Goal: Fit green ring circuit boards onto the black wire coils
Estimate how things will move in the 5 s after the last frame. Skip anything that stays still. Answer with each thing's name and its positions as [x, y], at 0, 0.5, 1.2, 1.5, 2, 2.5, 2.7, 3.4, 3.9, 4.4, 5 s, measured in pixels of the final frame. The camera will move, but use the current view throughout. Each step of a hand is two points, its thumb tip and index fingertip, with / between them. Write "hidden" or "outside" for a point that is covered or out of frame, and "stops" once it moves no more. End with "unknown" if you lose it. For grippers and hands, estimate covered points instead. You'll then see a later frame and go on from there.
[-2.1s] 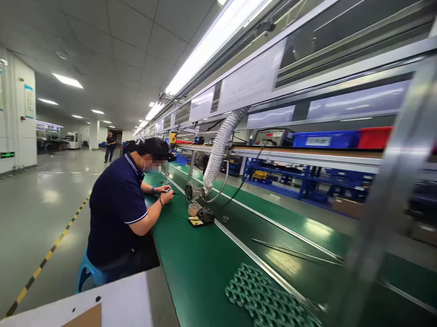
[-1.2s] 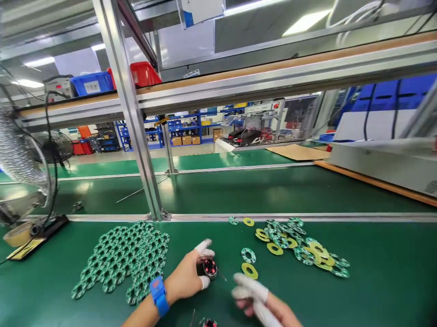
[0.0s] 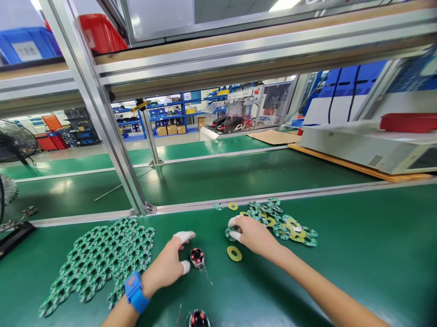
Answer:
green ring circuit board: [231, 233] [204, 245] [199, 254] stops
left hand: [188, 262]/[195, 234] [201, 247]/[196, 253] [207, 263]/[194, 257] [206, 262]/[194, 258] [205, 260]/[194, 258] [204, 261]/[194, 258] [206, 264]/[193, 258] [205, 262]/[194, 259] stops
right hand: [232, 232]/[228, 231] [205, 254]/[201, 237] [199, 265]/[197, 249] [199, 261]/[203, 255] [200, 265]/[195, 248] [199, 264]/[194, 252] [199, 263]/[195, 251] [199, 260]/[198, 254] [196, 260]/[198, 253] [196, 260]/[198, 254] [200, 263]/[200, 260]

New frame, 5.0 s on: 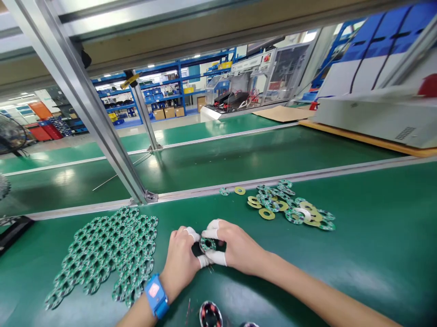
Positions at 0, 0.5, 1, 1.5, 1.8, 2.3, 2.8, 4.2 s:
black wire coil: [205, 250] [206, 250] [208, 252] [207, 252] [207, 251] [209, 253] [210, 254] [214, 253]
left hand: [210, 251]/[202, 246] [212, 252]/[205, 247] [218, 263]/[206, 241] [218, 257]/[219, 247] [219, 258]/[217, 247] [217, 259]/[209, 250] [217, 259]/[211, 255] [203, 262]/[217, 265]
right hand: [208, 253]/[208, 250] [208, 254]/[211, 251] [214, 237]/[212, 239] [218, 246]/[216, 247] [218, 245]/[215, 249] [214, 258]/[207, 247] [214, 260]/[213, 250] [230, 251]/[214, 237]

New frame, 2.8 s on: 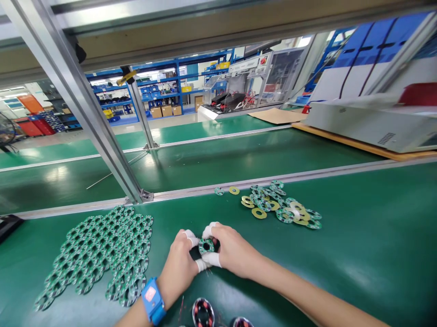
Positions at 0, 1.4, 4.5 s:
black wire coil: [203, 313] [203, 313] [202, 249]
left hand: [211, 257]/[205, 253] [197, 260]/[210, 262] [207, 259]/[209, 242]
right hand: [208, 258]/[207, 248] [224, 249]/[209, 236] [217, 278]/[211, 288]

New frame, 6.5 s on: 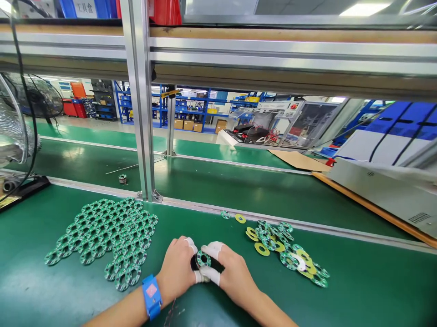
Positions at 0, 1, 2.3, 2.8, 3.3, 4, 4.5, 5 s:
black wire coil: [201, 264] [199, 264] [209, 269] [197, 196] [174, 191] stops
black wire coil: outside outside hidden hidden [212, 255] [199, 265] [198, 261] [202, 264]
green ring circuit board: [203, 260] [201, 258] [211, 265] [198, 192] [174, 187] stops
green ring circuit board: hidden hidden hidden hidden hidden hidden [257, 237] [246, 229]
green ring circuit board: hidden hidden hidden hidden hidden hidden [256, 240] [249, 232]
left hand: [209, 269]/[196, 261] [209, 269]/[196, 260] [195, 269]/[202, 276] [199, 202]/[198, 200] [193, 249]/[202, 225] [201, 278]/[209, 252] [201, 272]/[202, 258] [186, 261]/[202, 242]
right hand: [201, 266]/[198, 251] [201, 263]/[200, 251] [221, 264]/[208, 255] unknown

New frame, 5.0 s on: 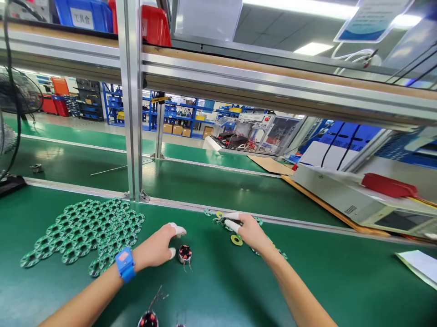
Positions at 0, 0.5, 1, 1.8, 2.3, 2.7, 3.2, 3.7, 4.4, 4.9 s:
black wire coil: [185, 253] [185, 253] [185, 253] [183, 252] [183, 251] [181, 251] [180, 251] [177, 248] [184, 247] [183, 247]
black wire coil: outside outside outside outside outside outside outside outside outside [178, 294]
green ring circuit board: [223, 221] [202, 232] [189, 238] [189, 242] [181, 247] [178, 245] [177, 244] [176, 243] [183, 241] [184, 243]
green ring circuit board: [226, 224] [200, 252] stops
left hand: [170, 253]/[186, 235] [186, 237]/[189, 239] [187, 236]/[185, 246] [192, 269]/[181, 251] [195, 264]/[181, 253] [195, 266]/[181, 252] [194, 264]/[181, 253] [193, 264]/[180, 252] [184, 260]/[181, 267] [192, 258]/[189, 242]
right hand: [225, 222]/[219, 221] [203, 231]/[204, 229] [192, 248]/[190, 226] [190, 246]/[193, 243] [191, 256]/[186, 239] [190, 253]/[182, 244] [189, 251]/[184, 243] [185, 255]/[181, 246] [189, 256]/[182, 244] [200, 283]/[195, 293]

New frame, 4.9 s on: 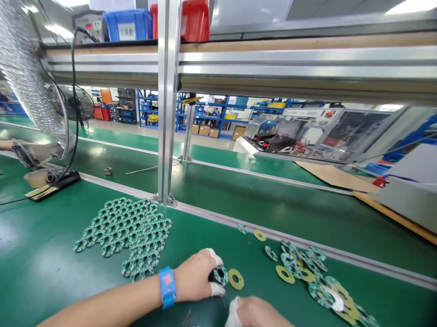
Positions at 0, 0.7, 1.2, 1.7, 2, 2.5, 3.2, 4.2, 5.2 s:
black wire coil: [218, 277] [184, 198] stops
black wire coil: [207, 326] [207, 282] [203, 275] [203, 271] [204, 273] [211, 281] [205, 271] [207, 275] [213, 280]
green ring circuit board: [221, 274] [183, 195] stops
green ring circuit board: [236, 279] [236, 279] [236, 279] [236, 279] [234, 280] [223, 274] [222, 270] [210, 270] [214, 274]
left hand: [224, 285]/[221, 263] [197, 276]/[209, 239] [197, 292]/[209, 244] [203, 289]/[212, 258] [199, 284]/[214, 257] [220, 280]/[216, 279] [216, 271]/[208, 273] [214, 294]/[201, 271] [205, 285]/[205, 291]
right hand: [236, 325]/outside [214, 297]/[211, 275] [221, 291]/[220, 291] [211, 315]/[201, 307] [240, 283]/[229, 264] [222, 277]/[215, 266] [224, 278]/[220, 261] [213, 277]/[207, 262] [211, 282]/[205, 266]

